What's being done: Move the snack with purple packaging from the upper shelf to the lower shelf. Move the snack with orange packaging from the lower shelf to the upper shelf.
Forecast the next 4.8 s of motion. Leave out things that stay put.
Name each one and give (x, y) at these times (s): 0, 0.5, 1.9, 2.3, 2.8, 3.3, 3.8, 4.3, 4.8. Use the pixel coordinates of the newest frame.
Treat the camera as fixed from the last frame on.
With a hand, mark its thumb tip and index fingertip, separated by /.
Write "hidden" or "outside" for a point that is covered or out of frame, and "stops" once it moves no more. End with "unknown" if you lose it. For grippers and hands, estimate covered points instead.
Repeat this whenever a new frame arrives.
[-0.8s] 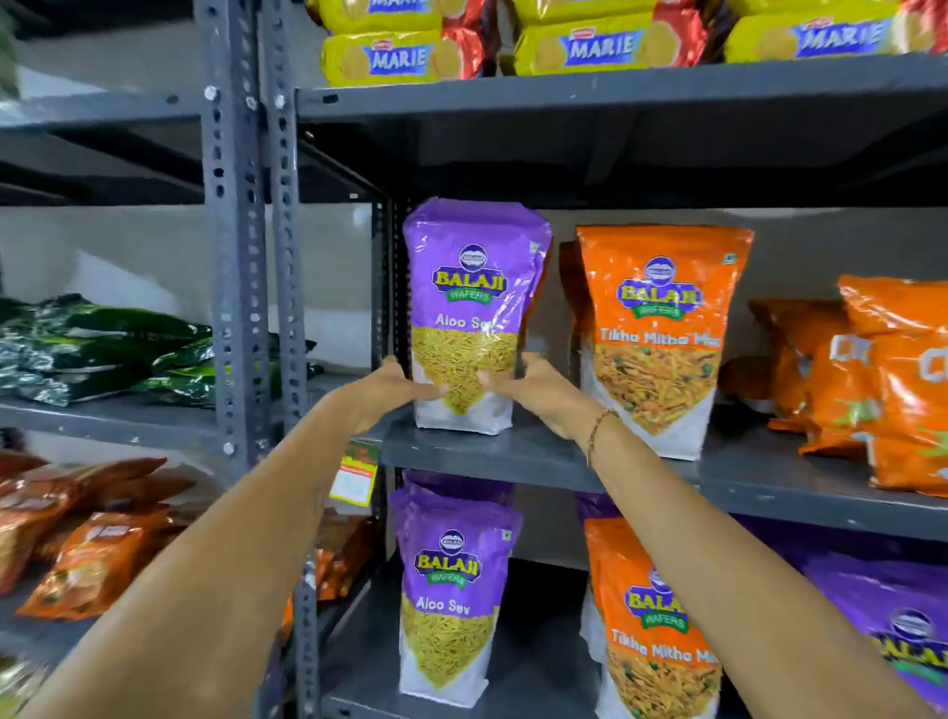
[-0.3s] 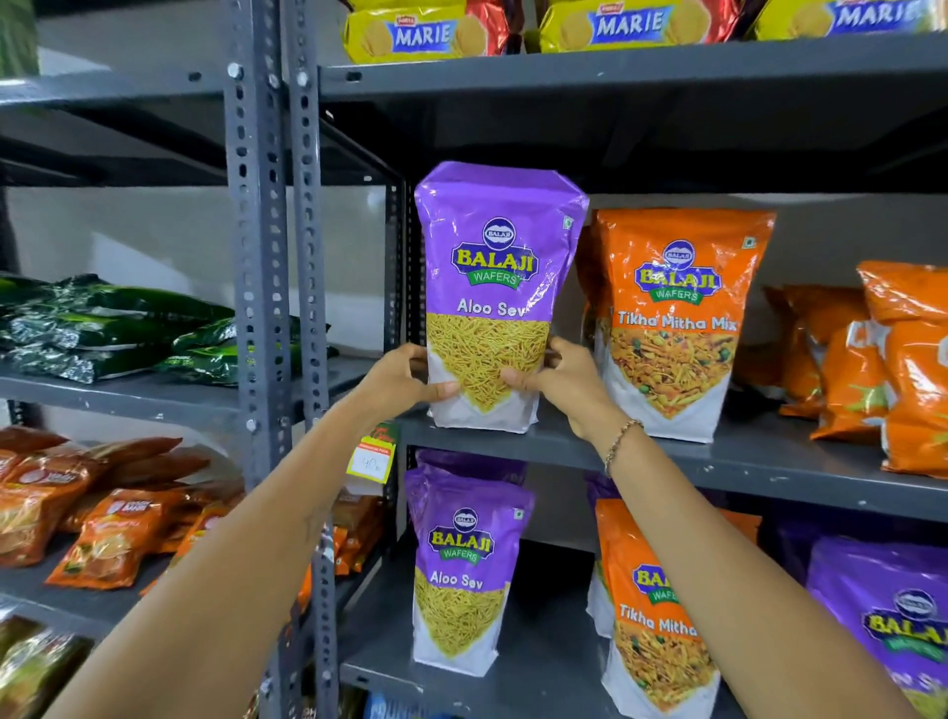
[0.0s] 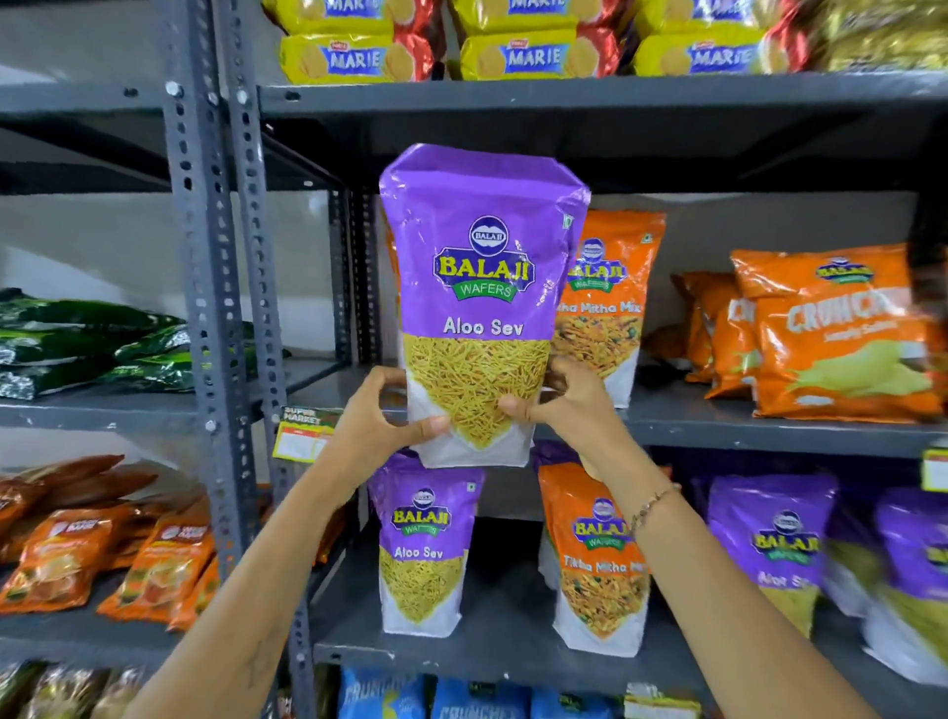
purple Balaji Aloo Sev snack pouch: (480, 308) (640, 538) (745, 577) (725, 572) (717, 566) stops
orange Balaji Tikha Mitha Mix snack pouch: (600, 556) (600, 556) (600, 556) (600, 556) (601, 540) (585, 549) (583, 551) (548, 349) (432, 275)
left hand: (448, 427)/(421, 387) (615, 675)/(585, 593) (695, 668)/(670, 642) (586, 613)/(566, 606) (601, 625)/(565, 593) (567, 634)/(546, 604) (563, 652)/(539, 610) (526, 476)/(504, 445) (418, 365)/(409, 351)
right hand: (496, 404)/(509, 370) (670, 671)/(681, 615) (733, 669)/(764, 655) (693, 650)/(740, 650) (631, 645)/(649, 627) (594, 645)/(618, 609) (601, 661)/(620, 614) (571, 474)/(584, 434) (449, 362)/(467, 348)

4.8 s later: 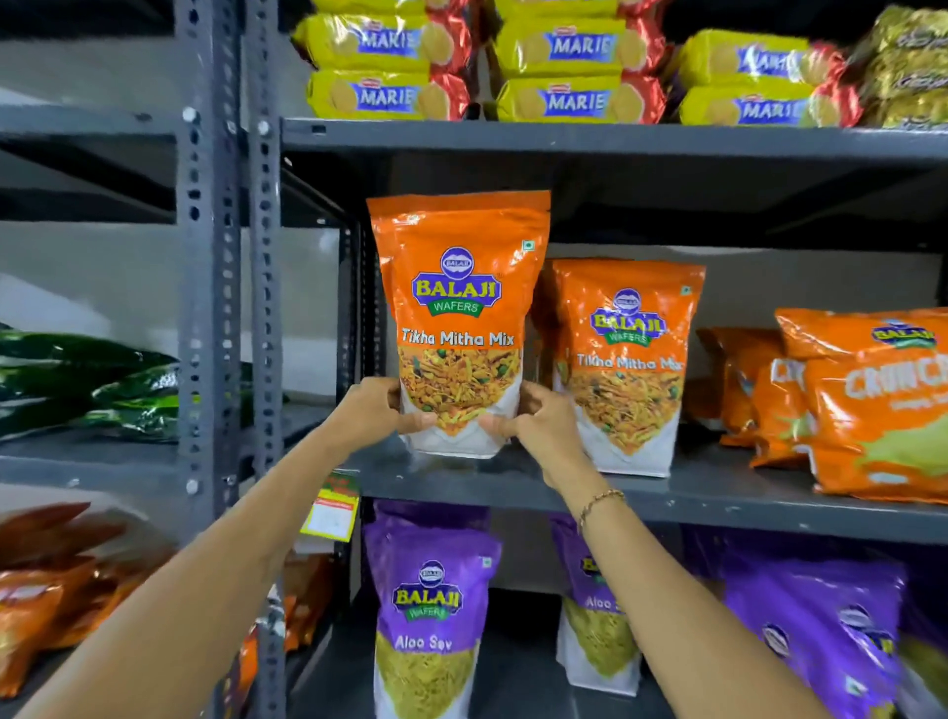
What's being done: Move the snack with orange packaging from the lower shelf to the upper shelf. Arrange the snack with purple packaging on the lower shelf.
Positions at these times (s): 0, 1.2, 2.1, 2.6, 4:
purple Balaji Aloo Sev snack pouch: (807, 660) (807, 660) (757, 686) (679, 670) (625, 631)
orange Balaji Tikha Mitha Mix snack pouch: (459, 323) (436, 347) hidden hidden hidden
left hand: (438, 423)/(426, 405) (452, 421)/(451, 416) outside/(703, 677) outside/(645, 693) outside/(584, 673)
right hand: (474, 420)/(493, 404) (520, 439)/(515, 429) outside outside outside/(661, 695)

